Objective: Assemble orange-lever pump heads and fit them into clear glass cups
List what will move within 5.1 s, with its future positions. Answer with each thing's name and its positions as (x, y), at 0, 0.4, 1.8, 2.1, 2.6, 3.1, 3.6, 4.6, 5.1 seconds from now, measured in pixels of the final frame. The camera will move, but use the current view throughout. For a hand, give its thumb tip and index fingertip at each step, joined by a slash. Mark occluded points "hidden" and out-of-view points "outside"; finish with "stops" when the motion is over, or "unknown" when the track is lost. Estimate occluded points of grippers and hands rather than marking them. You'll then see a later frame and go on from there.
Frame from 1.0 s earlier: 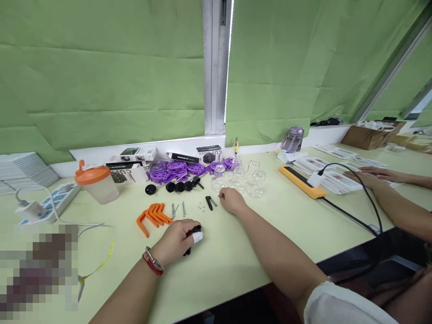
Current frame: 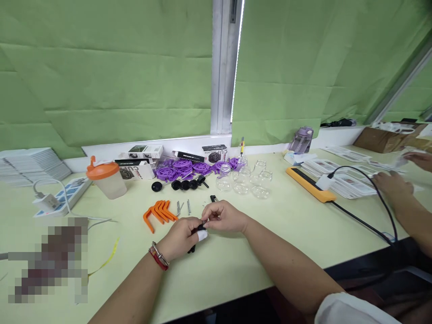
black plastic pump tube: (200, 228) (201, 228) (200, 240) (199, 240) (199, 240) (199, 240) (199, 240) hidden hidden
black plastic pump tube: (213, 199) (213, 199) (213, 199) (213, 202) (210, 200) (199, 209) (200, 223) (207, 241) (204, 238)
left hand: (207, 233)/(201, 238) (206, 233)/(201, 238) (201, 240)/(204, 225) (200, 238)/(204, 226) (200, 231)/(203, 222) (199, 218)/(200, 207) (205, 222)/(202, 226) (215, 245)/(211, 247) (214, 243)/(207, 244)
right hand: (204, 228)/(204, 222) (204, 229)/(204, 225) (202, 232)/(201, 228) (215, 206)/(213, 206) (213, 205)/(216, 207) (204, 212)/(207, 214) (208, 211)/(205, 210) (208, 201)/(203, 199) (208, 201)/(204, 202)

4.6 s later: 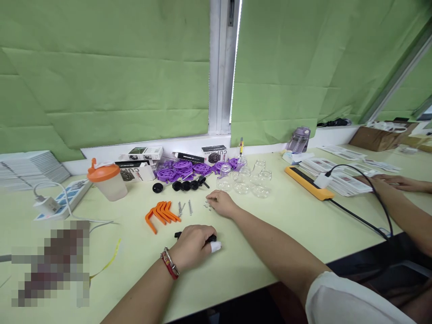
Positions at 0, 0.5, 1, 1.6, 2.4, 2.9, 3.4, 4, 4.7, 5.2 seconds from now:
black plastic pump tube: (211, 238) (210, 236) (209, 232) stops
small metal spring: hidden hidden hidden hidden hidden hidden hidden (217, 201) (211, 220) (208, 224)
left hand: (218, 243)/(213, 246) (217, 241)/(209, 243) (203, 238)/(207, 240) (214, 236)/(204, 239) stops
right hand: (209, 201)/(205, 199) (209, 202)/(205, 202) (212, 200)/(208, 204) (213, 220)/(211, 224) (213, 216)/(210, 218) (211, 204)/(211, 198) (221, 201)/(218, 200) (220, 203)/(217, 203) (214, 225)/(211, 214) (210, 230)/(210, 224)

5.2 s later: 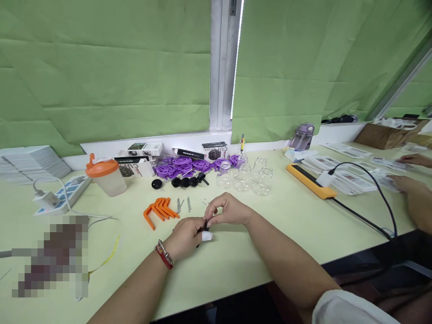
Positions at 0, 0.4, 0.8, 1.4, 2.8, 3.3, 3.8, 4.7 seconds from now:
bunch of black pump tubes: hidden hidden hidden hidden (198, 232) (194, 235) (199, 231) (225, 195)
left hand: (210, 234)/(204, 238) (211, 234)/(203, 238) (211, 234)/(204, 238) (211, 234)/(206, 237) (207, 252)/(209, 222) (189, 272)/(195, 231) (199, 276)/(203, 234) (236, 216)/(226, 195)
right hand: (208, 228)/(208, 221) (209, 230)/(209, 225) (210, 232)/(208, 226) (210, 234)/(208, 227) (209, 223)/(211, 221) (203, 261)/(198, 230) (204, 273)/(199, 231) (230, 214)/(225, 195)

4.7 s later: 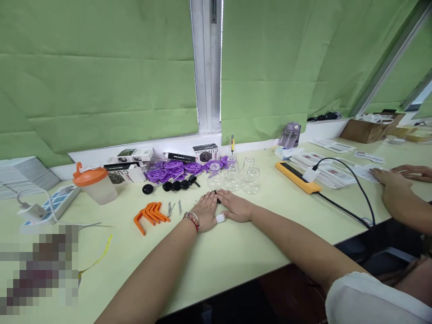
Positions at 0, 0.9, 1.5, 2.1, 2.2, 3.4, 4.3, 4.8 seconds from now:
round black pump cap with stem: (148, 189) (148, 189) (148, 189) (148, 189) (148, 190) (125, 193) (160, 205) (165, 206)
orange lever: (137, 221) (137, 221) (137, 221) (137, 221) (137, 221) (149, 207) (194, 194) (193, 197)
thin metal rod: hidden hidden hidden hidden hidden (132, 179) (180, 199) (182, 200)
left hand: (225, 216)/(217, 197) (223, 217)/(216, 196) (220, 217)/(214, 193) (141, 200)/(139, 188) (151, 195)/(148, 182) (126, 189)/(126, 188) (169, 209)/(163, 197) (175, 210)/(168, 198)
right hand: (220, 215)/(215, 196) (219, 215)/(214, 196) (220, 215)/(216, 191) (202, 272)/(188, 238) (202, 271)/(188, 238) (156, 212)/(155, 214) (200, 205)/(197, 201) (198, 203)/(199, 198)

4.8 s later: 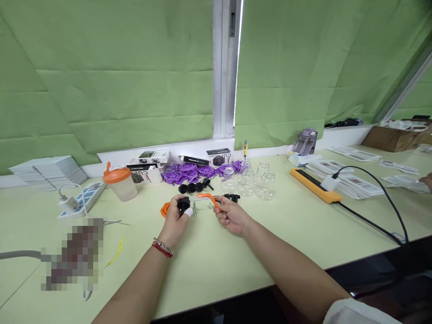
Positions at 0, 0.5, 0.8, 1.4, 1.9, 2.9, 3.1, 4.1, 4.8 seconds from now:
round black pump cap with stem: (184, 204) (191, 209) (194, 208) (195, 214) (178, 210) (173, 208) (173, 207) (188, 213) (188, 214)
orange lever: (210, 198) (206, 204) (204, 205) (201, 207) (188, 202) (182, 200) (182, 200) (205, 215) hidden
thin metal rod: (199, 201) (204, 202) (207, 203) (214, 204) (197, 194) (189, 191) (189, 191) hidden hidden
left hand: (193, 210)/(186, 198) (197, 212)/(194, 201) (198, 212)/(194, 200) (189, 206)/(198, 202) (176, 202)/(182, 199) (171, 200)/(175, 198) (172, 200)/(176, 198) (187, 205)/(190, 206) (186, 209)/(187, 205)
right hand: (215, 204)/(215, 199) (210, 203)/(212, 209) (208, 204)/(209, 210) (207, 210)/(203, 210) (218, 200)/(217, 199) (193, 222)/(195, 222) (193, 220)/(193, 222) (187, 204)/(183, 204) (188, 218)/(183, 211)

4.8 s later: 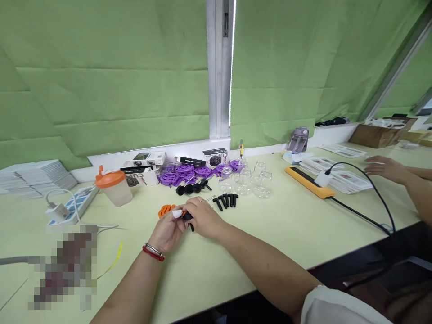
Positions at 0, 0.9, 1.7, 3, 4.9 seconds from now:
black plastic pump tube: (218, 204) (218, 204) (217, 199) (200, 221) (197, 219)
round black pump cap with stem: (188, 217) (196, 231) (186, 222) (182, 219) (180, 204)
orange lever: hidden hidden (193, 206) (186, 201) (187, 197)
thin metal rod: hidden hidden (189, 196) (180, 195) (184, 189)
left hand: (186, 211)/(186, 207) (199, 221)/(192, 224) (191, 209)/(189, 215) (183, 204)/(184, 212) (192, 212)/(180, 192)
right hand: (188, 220)/(182, 214) (190, 227)/(177, 218) (219, 203)/(221, 204) (202, 224)/(202, 224) (194, 221)/(192, 223)

